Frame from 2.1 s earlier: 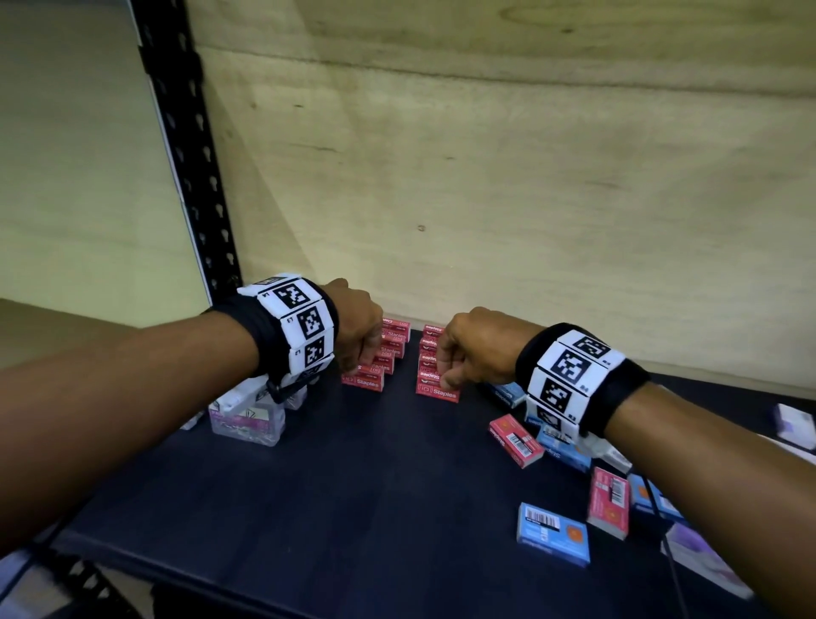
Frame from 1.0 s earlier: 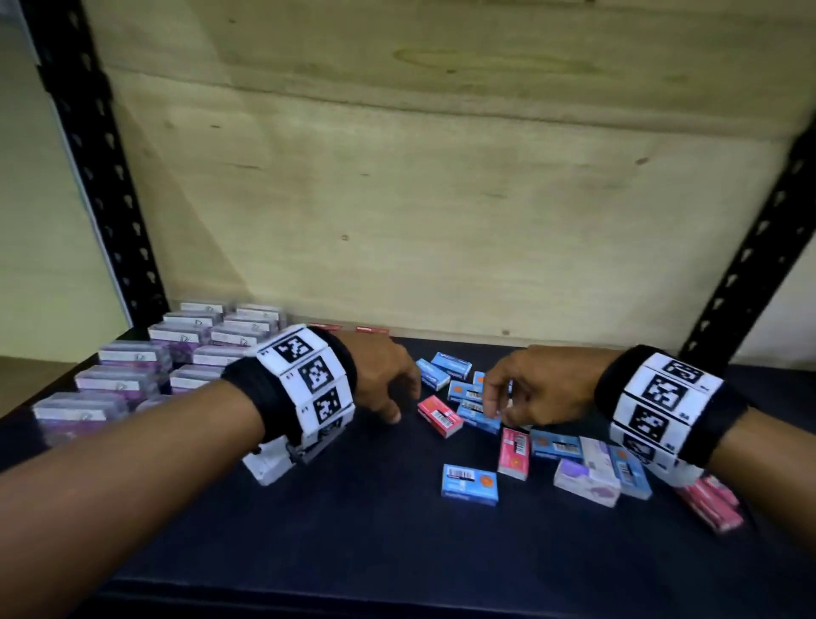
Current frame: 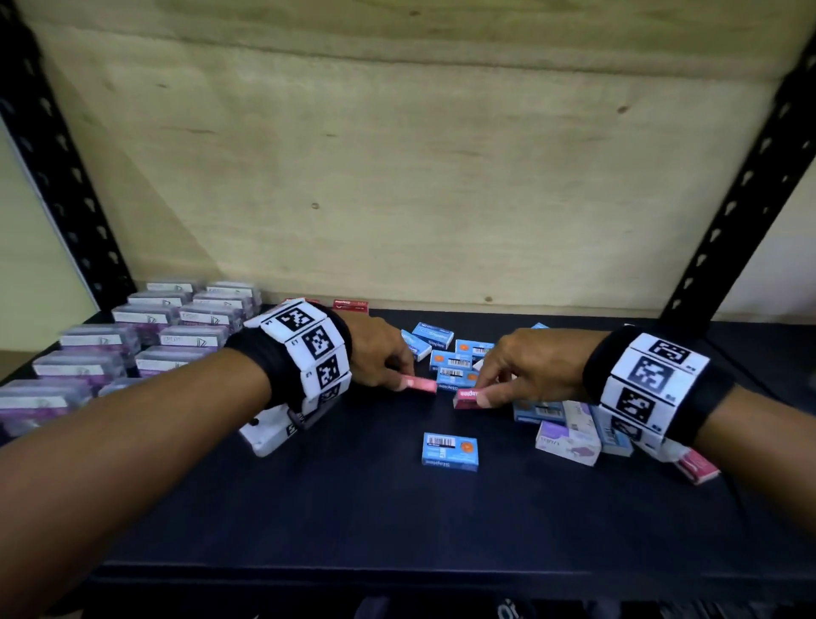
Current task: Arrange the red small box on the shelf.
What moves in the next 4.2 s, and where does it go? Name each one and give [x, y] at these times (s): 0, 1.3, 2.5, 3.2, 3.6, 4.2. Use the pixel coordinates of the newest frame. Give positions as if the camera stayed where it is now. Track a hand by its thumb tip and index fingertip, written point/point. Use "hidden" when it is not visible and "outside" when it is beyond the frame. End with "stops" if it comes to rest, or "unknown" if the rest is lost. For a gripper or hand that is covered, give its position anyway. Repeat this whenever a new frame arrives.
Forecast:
red staples box: [418, 384] [323, 366] [268, 375] [276, 378] stops
red staples box: [469, 400] [415, 364] [344, 372] stops
left hand: [410, 381]/[409, 381] [321, 349]/[320, 350] [259, 362]/[262, 362] [369, 349]/[367, 335] [497, 374]/[488, 363] [658, 441]/[670, 421]
right hand: [471, 402]/[482, 408] [410, 355]/[422, 367] [332, 364]/[346, 370] [467, 349]/[477, 349] [607, 377]/[612, 375] [748, 464]/[699, 424]

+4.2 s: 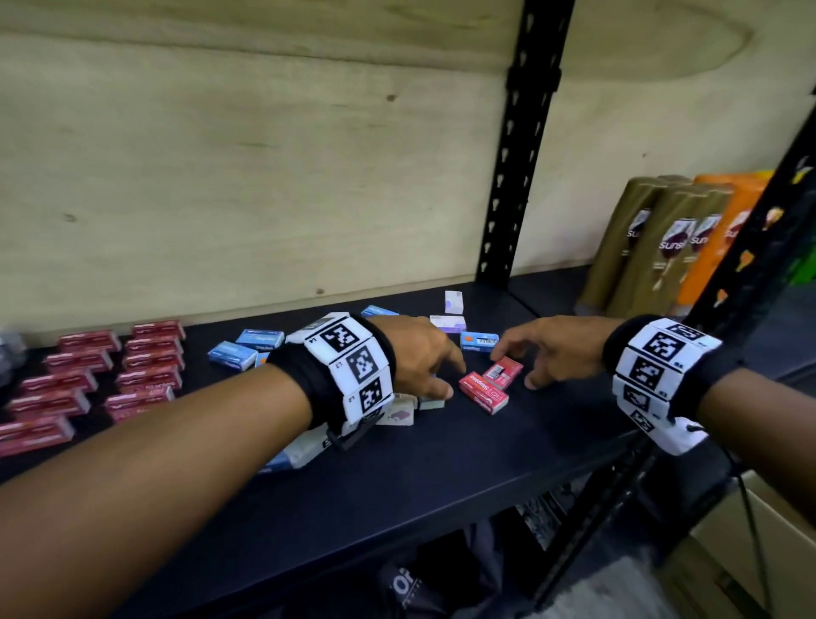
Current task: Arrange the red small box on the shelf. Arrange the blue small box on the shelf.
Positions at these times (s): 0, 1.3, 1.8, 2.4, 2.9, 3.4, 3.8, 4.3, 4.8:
red staples box: [483, 392] [473, 379] [331, 317] [44, 415] [10, 482] outside outside outside [12, 457]
red staples box: [502, 373] [520, 351] [435, 315] [199, 379] [145, 432] [140, 438] [126, 436] stops
left hand: [457, 387]/[470, 367] [466, 375]/[475, 362] [346, 303]/[356, 297] [51, 407]/[102, 378] [7, 474]/[63, 445] outside/[18, 456] outside/[16, 448] outside/[19, 447] [142, 397]/[142, 374]
right hand: [527, 385]/[495, 363] [525, 331]/[506, 340] [432, 316]/[419, 314] [191, 376]/[179, 367] [135, 427]/[122, 417] [132, 433]/[140, 423] [117, 428]/[130, 422] [110, 430]/[130, 425] [263, 329]/[266, 338]

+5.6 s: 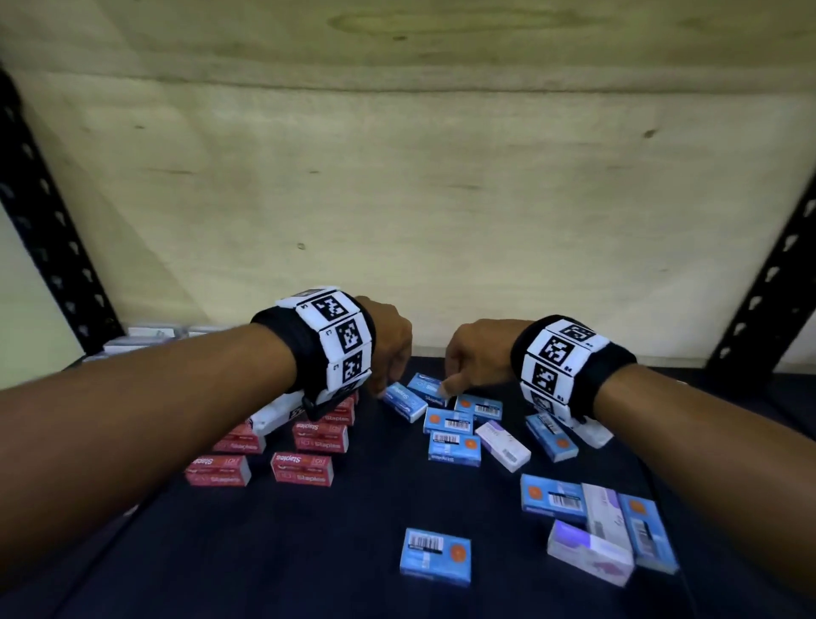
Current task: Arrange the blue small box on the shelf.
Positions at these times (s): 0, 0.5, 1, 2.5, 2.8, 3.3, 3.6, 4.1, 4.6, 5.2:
blue staples box: [404, 401] [407, 401] [414, 399] [427, 354] [430, 355] [432, 354] [439, 355] stops
blue staples box: [428, 388] [455, 372] [467, 370] [472, 360] stops
blue staples box: [449, 422] [449, 422] [449, 422] [449, 422] [449, 422] [449, 422] [449, 422] [449, 421] [451, 408] [451, 405]
blue staples box: [478, 407] [478, 407] [478, 407] [478, 407] [478, 407] [478, 407] [478, 407] [490, 405] [501, 400] [507, 399]
left hand: [385, 393]/[394, 378] [388, 400]/[410, 375] [403, 404]/[423, 385] [422, 356]/[413, 344] [425, 360]/[417, 346] [425, 370]/[416, 343] [414, 354]/[413, 312] [436, 426]/[443, 404] [439, 402]/[442, 400] [439, 394]/[460, 388]
right hand: [434, 397]/[456, 387] [464, 387]/[480, 371] [473, 380]/[468, 359] [477, 360]/[481, 352] [476, 357]/[483, 352] [473, 367]/[477, 349] [483, 364]/[488, 337] [476, 412]/[498, 397] [485, 397]/[500, 399] [506, 387]/[500, 388]

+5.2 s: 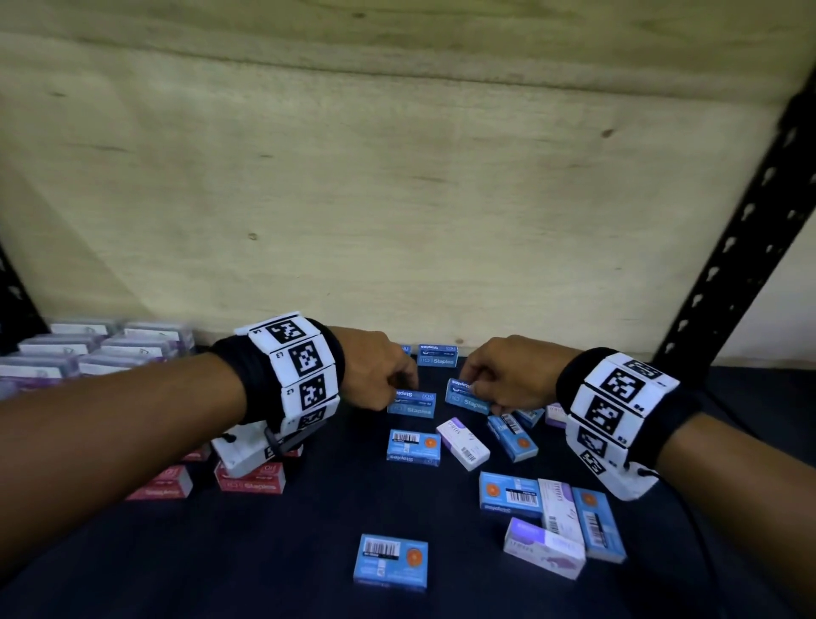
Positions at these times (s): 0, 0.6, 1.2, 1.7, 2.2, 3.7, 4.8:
blue staples box: [412, 403] [399, 386] [385, 372] hidden hidden hidden [380, 378]
blue staples box: [468, 396] [454, 384] [441, 371] stops
blue staples box: [414, 447] [414, 447] [414, 447] [414, 447] [418, 447] [419, 425] [371, 404]
blue staples box: [513, 437] [513, 437] [513, 437] [513, 437] [510, 435] [518, 425] [459, 397]
left hand: [399, 393]/[421, 386] [393, 382]/[395, 374] [379, 370]/[370, 361] [416, 393]/[408, 368] [413, 463]/[412, 428] [424, 431]/[418, 411] [368, 405]/[370, 384]
right hand: [467, 384]/[461, 385] [457, 379]/[455, 370] [446, 369]/[445, 361] [464, 366]/[466, 353] [488, 452]/[519, 425] [513, 423]/[516, 413] [465, 393]/[451, 377]

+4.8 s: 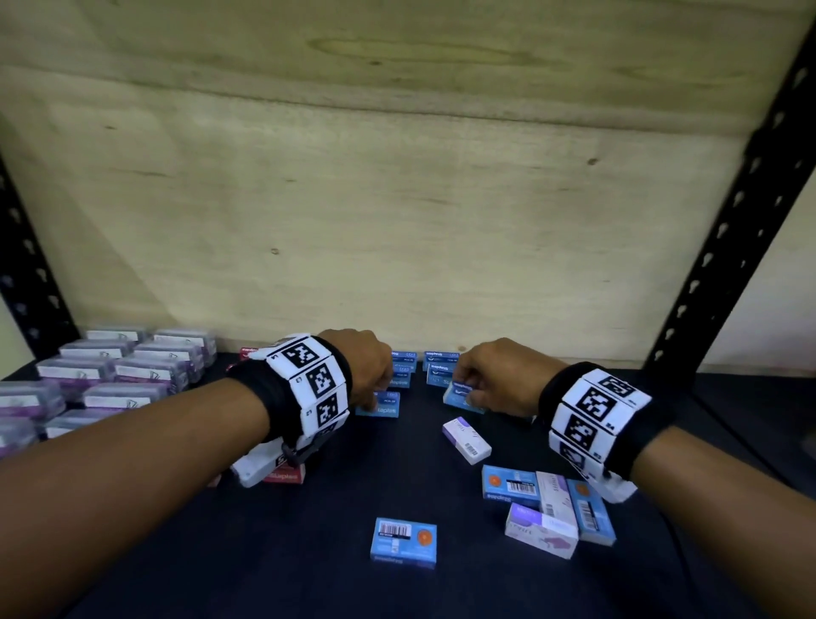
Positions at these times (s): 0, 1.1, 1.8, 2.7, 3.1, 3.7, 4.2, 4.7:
blue staples box: [381, 405] [400, 398] [384, 407] stops
blue staples box: [404, 541] [404, 541] [410, 522] [406, 518] [415, 505] [407, 488] [416, 477] [386, 477]
white and purple staples box: [467, 439] [467, 439] [499, 419] [652, 496] hidden hidden hidden hidden
left hand: [379, 405]/[381, 386] [409, 419]/[395, 397] [414, 554]/[403, 503] [405, 565]/[399, 497] [408, 535]/[390, 502] [407, 493]/[405, 487] [412, 486]/[455, 468] [383, 488]/[403, 457]
right hand: [468, 394]/[455, 380] [446, 417]/[472, 407] [503, 440]/[518, 416] [630, 487]/[643, 465] [532, 541]/[536, 512] [528, 528]/[500, 502] stops

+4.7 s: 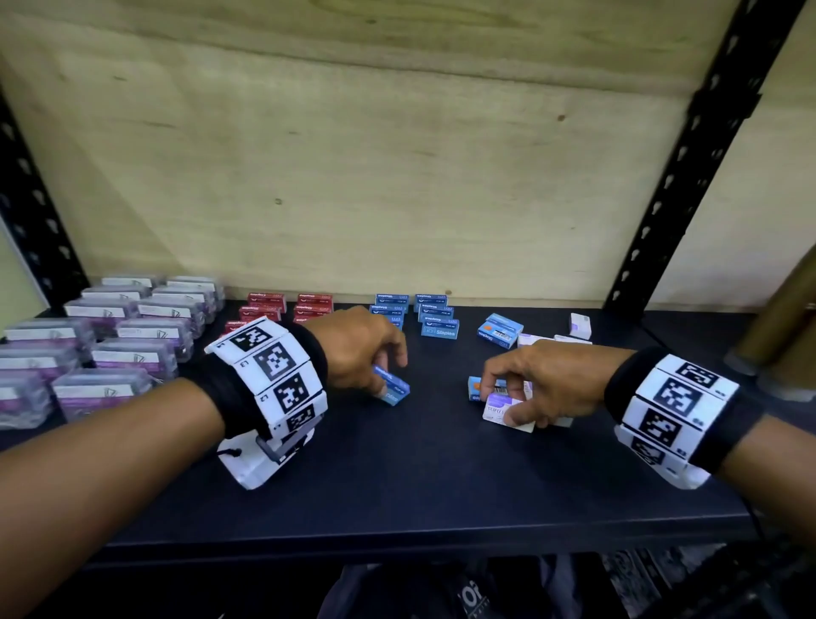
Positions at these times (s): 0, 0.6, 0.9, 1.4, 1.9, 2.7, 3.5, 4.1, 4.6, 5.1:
blue staples box: [390, 385] [385, 349] [389, 340] [389, 346] hidden hidden hidden hidden hidden [388, 349]
white and purple staples box: [509, 412] [447, 341] [443, 342] [442, 342] [444, 341] [448, 340] [481, 338] [548, 309] [537, 314] [541, 310]
white and purple staples box: [533, 341] [533, 341] [533, 341] [533, 341] [533, 341] [539, 341] [549, 324] [619, 330] [612, 332] hidden
left hand: [389, 390]/[404, 368] [378, 349]/[386, 332] [385, 340]/[391, 324] [387, 347]/[390, 326] [487, 397]/[477, 368] [449, 336]/[445, 325] [478, 335]/[471, 326] [546, 311]/[536, 297] [535, 316]/[521, 304] [515, 315]/[521, 314]
right hand: [502, 417]/[485, 400] [450, 336]/[443, 325] [446, 340]/[441, 329] [445, 340]/[441, 326] [535, 388]/[532, 368] [543, 345]/[540, 328] [549, 338]/[549, 323] [625, 346]/[624, 333] [615, 349]/[616, 334] [592, 348]/[606, 341]

